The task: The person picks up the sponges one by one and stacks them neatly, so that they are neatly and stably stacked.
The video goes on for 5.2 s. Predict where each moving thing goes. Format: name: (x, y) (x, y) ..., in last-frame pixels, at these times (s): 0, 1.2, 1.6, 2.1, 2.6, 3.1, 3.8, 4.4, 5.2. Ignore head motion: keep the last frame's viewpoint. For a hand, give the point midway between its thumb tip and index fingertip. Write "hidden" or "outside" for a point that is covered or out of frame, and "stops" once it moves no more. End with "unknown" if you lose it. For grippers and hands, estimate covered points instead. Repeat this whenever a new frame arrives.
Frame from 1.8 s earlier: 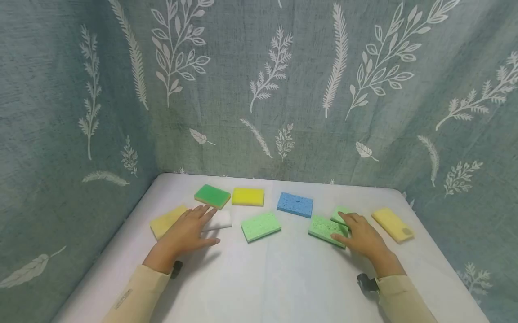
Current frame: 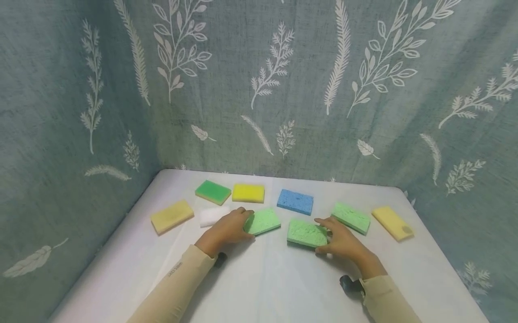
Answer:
light green sponge: (308, 234) (290, 240) (291, 241) (290, 242) (290, 246) (290, 249) stops
light green sponge: (262, 222) (258, 214) (264, 216) (275, 221) (281, 227) (285, 233) (289, 236) stops
left hand: (247, 224) (243, 213) (248, 215) (257, 219) (262, 226) (268, 231) (272, 235) stops
right hand: (307, 234) (292, 240) (292, 240) (295, 240) stops

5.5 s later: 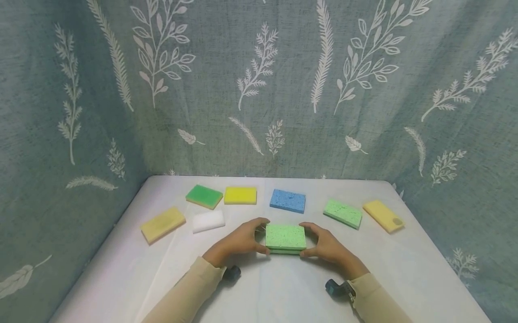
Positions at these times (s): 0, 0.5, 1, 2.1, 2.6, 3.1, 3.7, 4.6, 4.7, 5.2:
yellow sponge with a dark spot: (384, 216) (384, 216) (384, 216) (384, 216) (384, 216) (384, 216) (378, 215) (377, 212) (373, 213) (354, 218)
right hand: (292, 238) (292, 237) (296, 235) (354, 215) (365, 215) (374, 213) (376, 216) (371, 213) (368, 213) (350, 220)

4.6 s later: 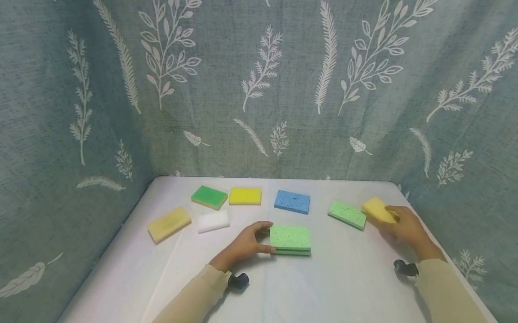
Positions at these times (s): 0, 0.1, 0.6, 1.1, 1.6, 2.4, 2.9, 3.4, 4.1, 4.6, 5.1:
yellow sponge with a dark spot: (380, 212) (377, 212) (359, 217) (348, 216) (337, 218) (322, 219) (316, 220) (308, 226) (299, 230) (293, 232) (291, 233)
right hand: (375, 214) (372, 214) (355, 220) (345, 220) (333, 220) (318, 221) (310, 223) (302, 228) (292, 231) (287, 233) (285, 235)

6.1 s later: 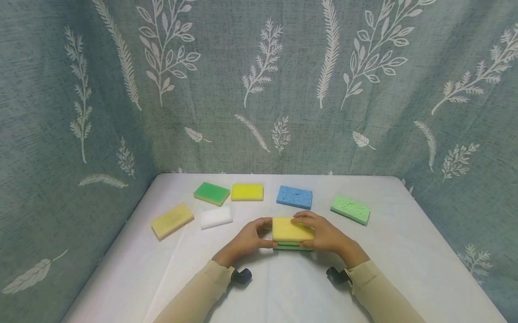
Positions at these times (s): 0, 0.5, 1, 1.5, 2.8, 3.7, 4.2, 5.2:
right hand: (288, 232) (288, 231) (291, 229) (293, 229) (307, 219) (330, 215) (339, 209) (341, 211)

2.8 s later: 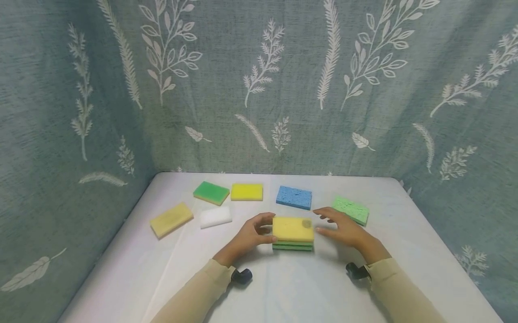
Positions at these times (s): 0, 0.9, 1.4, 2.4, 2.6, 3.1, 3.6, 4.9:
light green sponge: (350, 210) (350, 210) (347, 208) (347, 208) (347, 208) (346, 209) (344, 210) (327, 209)
right hand: (307, 219) (329, 215) (338, 209) stops

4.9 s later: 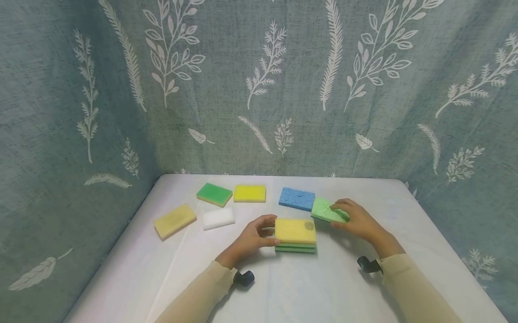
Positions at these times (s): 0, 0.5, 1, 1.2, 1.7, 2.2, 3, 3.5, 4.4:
light green sponge: (329, 211) (323, 212) (316, 215) (314, 217) (307, 221) (301, 223) (295, 226) stops
right hand: (323, 215) (317, 215) (308, 219) (306, 220) (299, 224) (293, 227) (288, 229) unknown

